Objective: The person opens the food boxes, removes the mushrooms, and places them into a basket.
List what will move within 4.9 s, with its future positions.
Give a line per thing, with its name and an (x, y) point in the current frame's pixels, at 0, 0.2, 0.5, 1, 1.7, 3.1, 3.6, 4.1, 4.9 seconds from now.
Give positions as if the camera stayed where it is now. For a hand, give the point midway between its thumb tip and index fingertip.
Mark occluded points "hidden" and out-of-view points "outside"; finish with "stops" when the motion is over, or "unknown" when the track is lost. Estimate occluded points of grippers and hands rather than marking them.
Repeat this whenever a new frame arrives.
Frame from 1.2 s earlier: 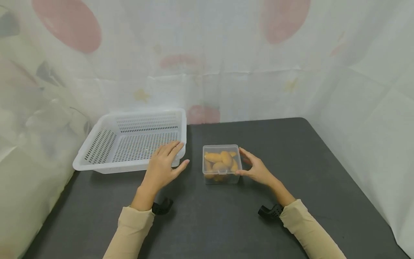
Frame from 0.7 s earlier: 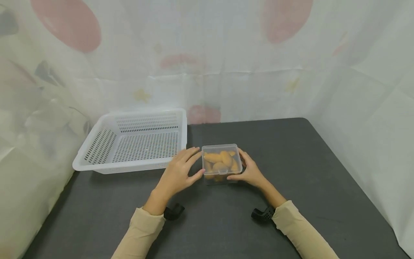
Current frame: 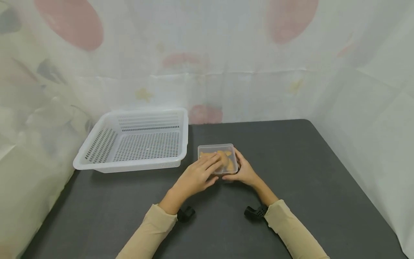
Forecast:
left hand: (216, 170) (216, 170) (217, 169) (217, 169) (218, 170) (217, 168) (216, 164) (210, 166) (201, 173)

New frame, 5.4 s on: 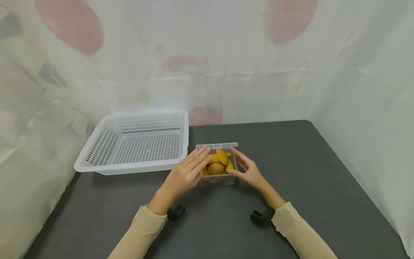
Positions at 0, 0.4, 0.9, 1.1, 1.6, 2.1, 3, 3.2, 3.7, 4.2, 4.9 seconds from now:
left hand: (203, 161) (203, 151) (203, 141) (204, 139) (205, 131) (205, 130) (204, 151) (205, 155) (207, 159) (208, 160) (207, 156)

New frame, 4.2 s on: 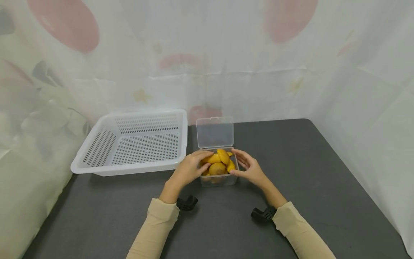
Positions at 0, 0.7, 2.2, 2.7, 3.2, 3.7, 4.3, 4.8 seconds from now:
yellow mushroom: (216, 158) (216, 154) (171, 140) (163, 156) stops
left hand: (207, 160) (206, 156) (163, 143) (157, 143) (163, 143) (178, 146) (192, 153) (203, 160)

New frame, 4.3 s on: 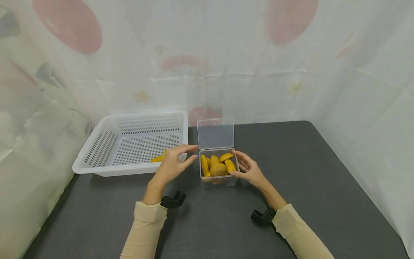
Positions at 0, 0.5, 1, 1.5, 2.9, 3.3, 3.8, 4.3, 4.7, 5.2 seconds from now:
yellow mushroom with brownish cap: (217, 166) (217, 166) (217, 166) (219, 167) (219, 164) (219, 161) (216, 157) (210, 152) (204, 149) (195, 145)
left hand: (193, 153) (203, 161) (209, 165) (214, 169) (216, 170) (214, 169) (210, 166) (204, 161) (199, 158) (189, 152)

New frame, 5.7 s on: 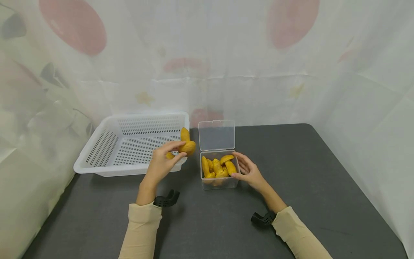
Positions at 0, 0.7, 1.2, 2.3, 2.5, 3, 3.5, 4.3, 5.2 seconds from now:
yellow mushroom with brownish cap: (187, 142) (177, 141) (173, 148) (176, 153) stops
left hand: (181, 150) (171, 148) (168, 151) (180, 150) (185, 151) (202, 158) (215, 164) (220, 157) (221, 160)

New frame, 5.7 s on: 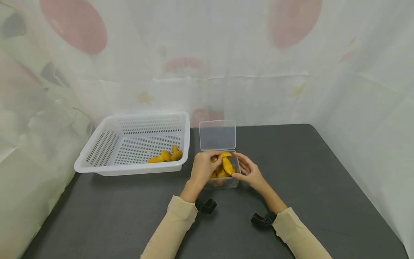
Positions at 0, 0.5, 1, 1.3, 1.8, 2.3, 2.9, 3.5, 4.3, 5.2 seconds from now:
yellow mushroom: (226, 163) (222, 158) (213, 158) (205, 154) (192, 149) (180, 145) (165, 145) hidden hidden hidden
left hand: (218, 155) (213, 152) (203, 151) (194, 148) (181, 144) (167, 142) (152, 142) (148, 143) (159, 142) (180, 147)

